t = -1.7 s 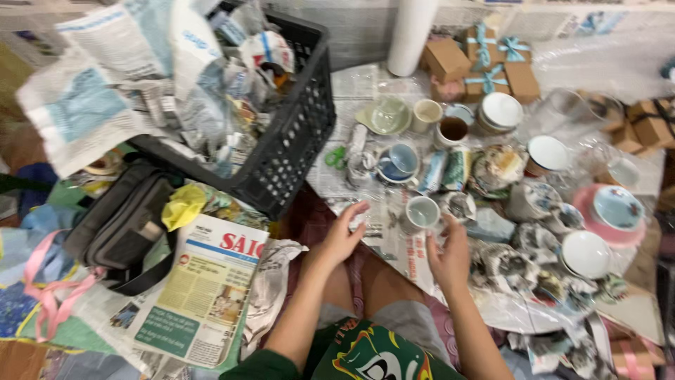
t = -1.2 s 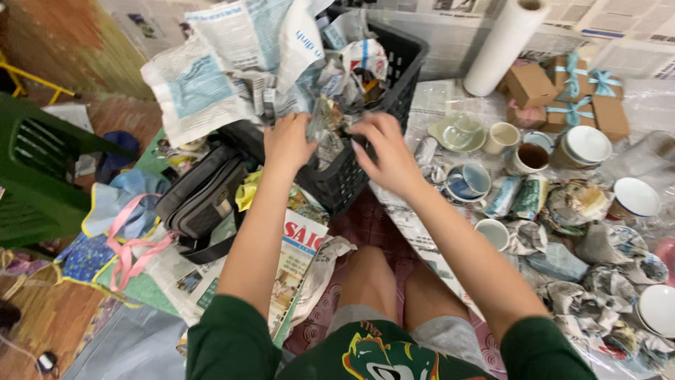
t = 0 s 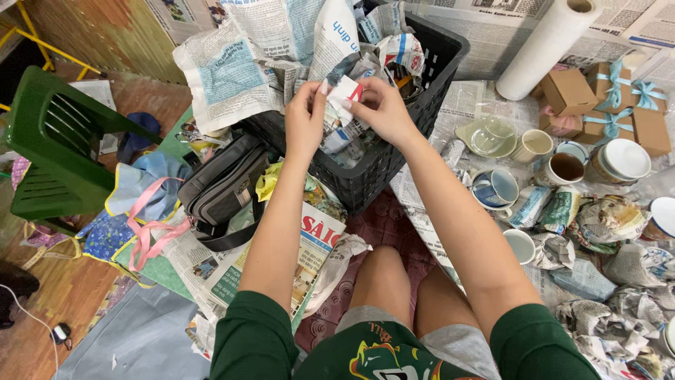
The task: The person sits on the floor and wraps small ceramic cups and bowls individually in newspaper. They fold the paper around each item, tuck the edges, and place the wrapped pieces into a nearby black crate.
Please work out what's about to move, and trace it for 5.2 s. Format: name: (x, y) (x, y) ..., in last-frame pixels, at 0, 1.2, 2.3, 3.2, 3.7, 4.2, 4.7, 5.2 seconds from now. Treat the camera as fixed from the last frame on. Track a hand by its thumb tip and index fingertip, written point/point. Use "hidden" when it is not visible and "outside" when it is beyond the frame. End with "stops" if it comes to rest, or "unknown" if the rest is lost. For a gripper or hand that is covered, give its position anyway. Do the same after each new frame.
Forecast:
newspaper sheet with green photo: hidden hidden (348, 86) (481, 246) (463, 262) (478, 261) (471, 251) (501, 268)
white and red newspaper scrap: (344, 97) (390, 107) stops
left hand: (325, 87)/(328, 87) (334, 107)/(314, 84) (322, 95)/(322, 90) (440, 232)/(439, 222) (458, 248)/(462, 245) (441, 238)/(445, 244) (414, 228)/(417, 233) (490, 303)/(485, 244)
right hand: (349, 102)/(354, 91) (367, 152)/(346, 132) (386, 77)/(391, 56) (484, 249)/(509, 239) (464, 279)/(472, 261) (477, 284)/(502, 256) (529, 280)/(521, 269) (545, 264)/(534, 261)

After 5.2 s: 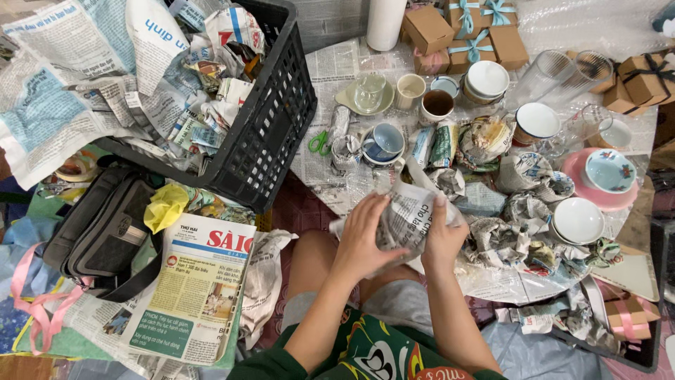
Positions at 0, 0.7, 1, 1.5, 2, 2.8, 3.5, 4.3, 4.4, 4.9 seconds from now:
small white patterned ceramic cup: hidden hidden (416, 195) (428, 204) (440, 226) (399, 205) (385, 199) hidden hidden hidden
newspaper sheet with green photo: (406, 216) (390, 226) (343, 207) (324, 210) (422, 188) (375, 215) (385, 215) (393, 204) (387, 204) (395, 207)
left hand: (404, 252)/(383, 199) (330, 208)/(334, 207) (286, 205)/(287, 205) (324, 213)/(321, 211) (407, 220)/(410, 204) (338, 230)/(343, 230) (369, 231)/(369, 226) (377, 208)/(345, 178) (367, 213)/(341, 177) (380, 220)/(375, 202)
right hand: (441, 199)/(434, 199) (458, 188)/(442, 200) (414, 213)/(420, 194) (420, 218)/(441, 216) (466, 226)/(440, 207) (395, 212)/(407, 193) (378, 206)/(402, 190) (388, 231)/(396, 200) (389, 233)/(391, 202) (403, 231)/(400, 221)

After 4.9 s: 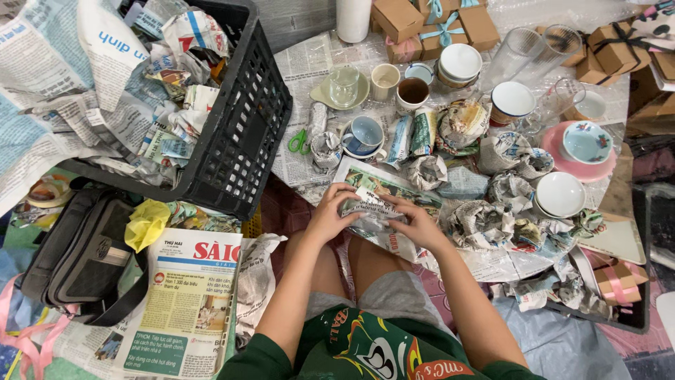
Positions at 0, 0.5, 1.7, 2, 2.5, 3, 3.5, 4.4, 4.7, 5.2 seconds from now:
newspaper sheet with green photo: (378, 203) (379, 202) (379, 204) (380, 205) (369, 206) (364, 204) (352, 206) (394, 200) (393, 199) (389, 197)
left hand: (364, 217)/(357, 200) (363, 214)/(354, 204) (369, 201)/(360, 193) (363, 198)/(358, 178) (364, 232)/(364, 193) (365, 217)/(361, 187) (366, 228)/(347, 220) (405, 220)/(381, 185) (402, 223)/(383, 183) (395, 223)/(379, 181)
right hand: (388, 225)/(384, 216) (385, 222)/(384, 215) (388, 226)/(396, 207) (376, 236)/(374, 202) (377, 230)/(373, 190) (376, 222)/(372, 192) (371, 225)/(368, 188) (416, 236)/(432, 230) (409, 214)/(405, 209) (402, 228)/(407, 193)

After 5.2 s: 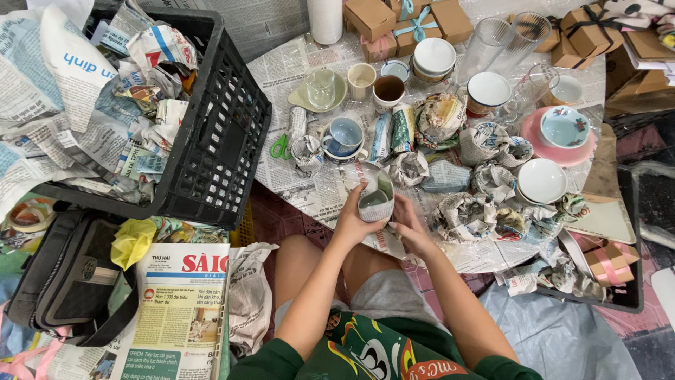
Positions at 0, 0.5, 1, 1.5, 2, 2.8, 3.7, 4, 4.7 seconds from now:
newspaper sheet with green photo: (376, 197) (364, 196) (362, 199) (360, 197) (365, 197) (387, 200) (381, 202) stops
left hand: (384, 223)/(365, 182) (365, 215)/(358, 198) (357, 209)/(354, 196) (365, 215)/(351, 187) (377, 219)/(353, 182) (394, 207)/(382, 195) (386, 209)/(382, 200) (388, 217)/(385, 208) (396, 209)/(389, 212)
right hand: (391, 227)/(394, 192) (404, 231)/(398, 204) (391, 242)/(402, 207) (388, 207)/(392, 211) (364, 236)/(377, 186) (366, 224)/(374, 200) (366, 221)/(383, 187) (370, 217)/(384, 188) (375, 213)/(385, 188)

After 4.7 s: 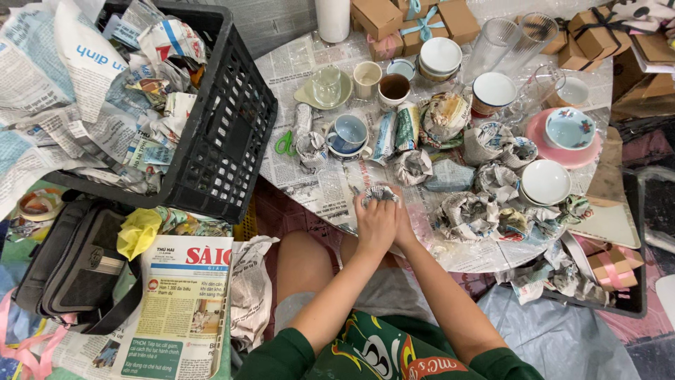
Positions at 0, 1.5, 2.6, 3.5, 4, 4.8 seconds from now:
left hand: (397, 207)/(390, 210) (381, 201)/(380, 178) (385, 225)/(379, 222) (370, 193)/(370, 193) (373, 203)/(371, 197) (383, 197)/(384, 173)
right hand: (376, 211)/(386, 186) (365, 224)/(385, 187) (369, 217)/(382, 188) (368, 223)/(381, 189) stops

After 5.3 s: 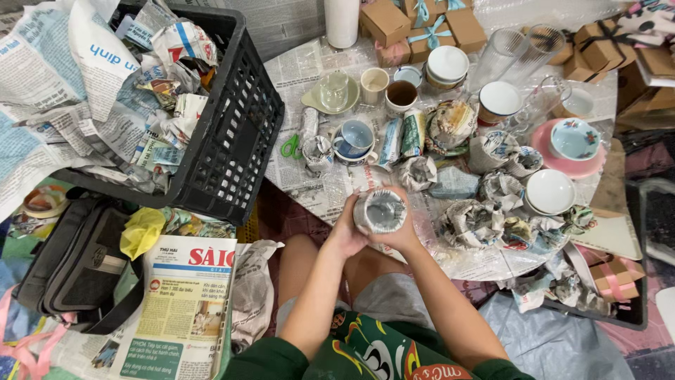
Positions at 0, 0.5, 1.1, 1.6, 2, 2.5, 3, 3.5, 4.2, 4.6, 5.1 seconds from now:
newspaper sheet with green photo: (380, 212) (373, 223) (382, 223) (379, 217) (368, 218) (359, 209) (374, 203) (384, 200) (307, 189) (317, 192) (336, 192)
left hand: (353, 195)/(379, 197) (352, 198)/(376, 203) (362, 196)/(382, 203) (358, 196)/(380, 196) (351, 196)/(369, 195) (340, 200)/(358, 194) (350, 189)/(370, 184) (364, 187)/(380, 185) (283, 194)/(301, 181) (299, 191)/(309, 183) (294, 169)/(292, 165)
right hand: (365, 234)/(382, 190) (365, 248)/(364, 203) (380, 249)/(376, 200) (378, 243)/(370, 194) (366, 240)/(358, 194) (358, 230)/(352, 186) (362, 221)/(374, 182) (370, 218)/(385, 178) (302, 209)/(300, 168) (308, 208)/(305, 166) (330, 208)/(330, 178)

